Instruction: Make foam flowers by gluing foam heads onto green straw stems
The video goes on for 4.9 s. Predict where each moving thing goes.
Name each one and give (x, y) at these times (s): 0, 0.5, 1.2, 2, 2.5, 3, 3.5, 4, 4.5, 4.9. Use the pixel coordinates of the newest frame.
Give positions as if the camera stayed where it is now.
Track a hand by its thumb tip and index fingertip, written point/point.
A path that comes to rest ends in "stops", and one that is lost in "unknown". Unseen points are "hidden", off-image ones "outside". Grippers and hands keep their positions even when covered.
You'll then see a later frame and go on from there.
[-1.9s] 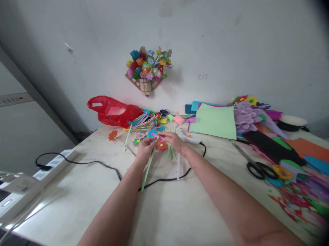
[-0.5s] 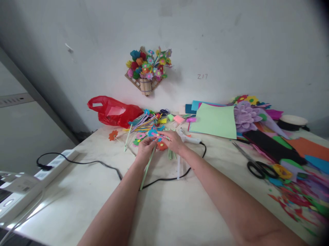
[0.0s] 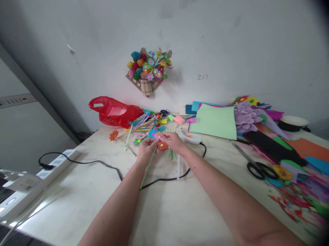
green straw stem: (149, 165) (150, 164) (150, 162) (152, 161) (152, 159) (156, 155) (155, 154) (161, 144) (160, 143) (135, 130)
pink foam flower: (159, 137) (160, 137) (161, 137) (162, 136) (163, 135) (163, 131) (161, 129) (175, 123) (177, 119) (137, 113)
left hand: (160, 138)/(158, 143) (160, 139)/(156, 146) (162, 141)/(158, 147) (162, 141)/(159, 147) (161, 140)/(159, 146) (161, 142)/(160, 147) (160, 141)/(158, 146) (162, 142)/(160, 148) (161, 141)/(159, 145) (136, 137)/(136, 139)
right hand: (160, 138)/(157, 137) (161, 138)/(159, 139) (162, 138)/(161, 140) (164, 137)/(162, 139) (164, 136)/(162, 135) (167, 135)/(165, 127) (160, 137)/(159, 139) (169, 129)/(168, 132) (166, 131)/(165, 135) (162, 136)/(161, 138)

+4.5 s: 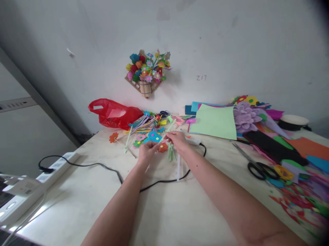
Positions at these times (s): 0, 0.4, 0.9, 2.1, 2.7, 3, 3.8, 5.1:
green straw stem: (159, 144) (135, 132) (123, 140) (123, 144) stops
pink foam flower: (176, 120) (136, 115) (122, 126) (119, 133) stops
green straw stem: hidden hidden hidden hidden hidden hidden (152, 149) (144, 169)
left hand: (160, 142)/(158, 146) (136, 138)/(136, 141) (125, 142)/(126, 145) (151, 147)/(144, 147) (149, 143)/(145, 143) (150, 141)/(146, 141) (150, 138)/(151, 140) (158, 145)/(158, 148)
right hand: (165, 133)/(165, 136) (162, 137)/(160, 140) (162, 138)/(160, 140) (165, 137)/(163, 141) (172, 147)/(174, 145) (172, 148)/(173, 145) (155, 157)/(158, 159) (161, 141)/(157, 141)

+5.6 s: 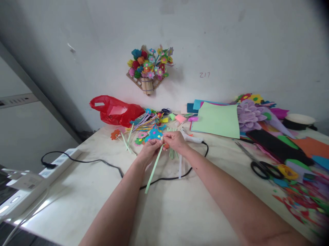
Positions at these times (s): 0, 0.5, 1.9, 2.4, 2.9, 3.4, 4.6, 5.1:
green straw stem: (155, 166) (158, 163) (155, 161) stops
white hot glue gun: (190, 138) (190, 138) (186, 137) (184, 130) (180, 123) stops
left hand: (164, 141)/(163, 145) (162, 139)/(161, 144) (161, 139)/(161, 139) (160, 140)/(159, 137) (159, 140)/(159, 136) (161, 140)/(160, 136) stops
right hand: (164, 138)/(161, 141) (163, 136)/(159, 135) (190, 140)/(190, 137) (186, 134)/(189, 131) (176, 130)/(179, 134) (176, 130)/(179, 136) (175, 131)/(181, 136) (175, 130)/(182, 135)

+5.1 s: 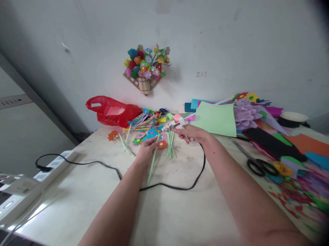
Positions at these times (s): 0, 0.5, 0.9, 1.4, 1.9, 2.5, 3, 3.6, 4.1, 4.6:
white hot glue gun: (177, 124) (177, 123) (177, 123) (177, 123) (177, 123) (185, 129) (185, 136) (189, 137) stops
orange foam flower: (162, 145) (162, 145) (162, 145) (162, 145) (162, 145) (162, 145) (162, 145) (160, 144) (162, 137) (163, 131)
left hand: (160, 142)/(159, 137) (159, 141)/(159, 137) (159, 142)/(159, 137) (159, 141)/(159, 137) (158, 141)/(159, 139) (159, 139)/(158, 138) (151, 137)/(151, 137) (152, 137)/(152, 138) (154, 138)/(153, 140) (158, 140)/(158, 141)
right hand: (173, 130)/(180, 135) (173, 130)/(180, 135) (173, 131)/(180, 135) (173, 130)/(180, 135) (173, 131)/(180, 135) (184, 133)/(187, 130) (190, 137)/(188, 131) (160, 148)/(163, 146) (165, 136)/(165, 138) (166, 132)/(165, 132)

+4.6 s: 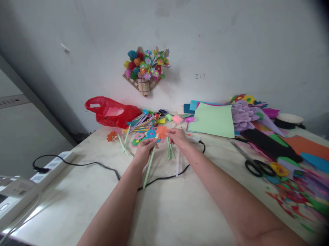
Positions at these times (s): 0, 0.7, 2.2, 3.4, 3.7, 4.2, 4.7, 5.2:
right hand: (165, 133)/(164, 133) (162, 134)/(159, 132) (162, 136)/(157, 134) (161, 137)/(157, 138) (161, 136)/(157, 137) (160, 137)/(157, 135) (160, 137)/(159, 137) (162, 137)/(161, 138)

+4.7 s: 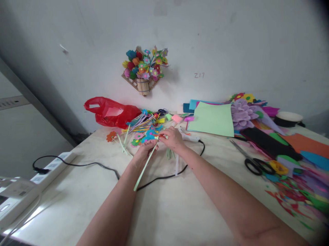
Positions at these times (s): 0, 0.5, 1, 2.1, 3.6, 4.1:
green straw stem: (146, 164) (152, 165) (151, 164) (153, 159) stops
orange foam flower: (160, 136) (160, 136) (159, 135) (152, 135) (160, 133) (162, 132)
left hand: (157, 142)/(156, 144) (158, 142)/(158, 144) (157, 141)/(157, 144) (154, 138)/(154, 137) (159, 141)/(158, 143) (160, 143)/(159, 147)
right hand: (159, 137)/(158, 136) (161, 137)/(160, 138) (159, 138)/(158, 136) (167, 124)/(166, 133) (162, 135)/(161, 137) (162, 132)/(165, 136)

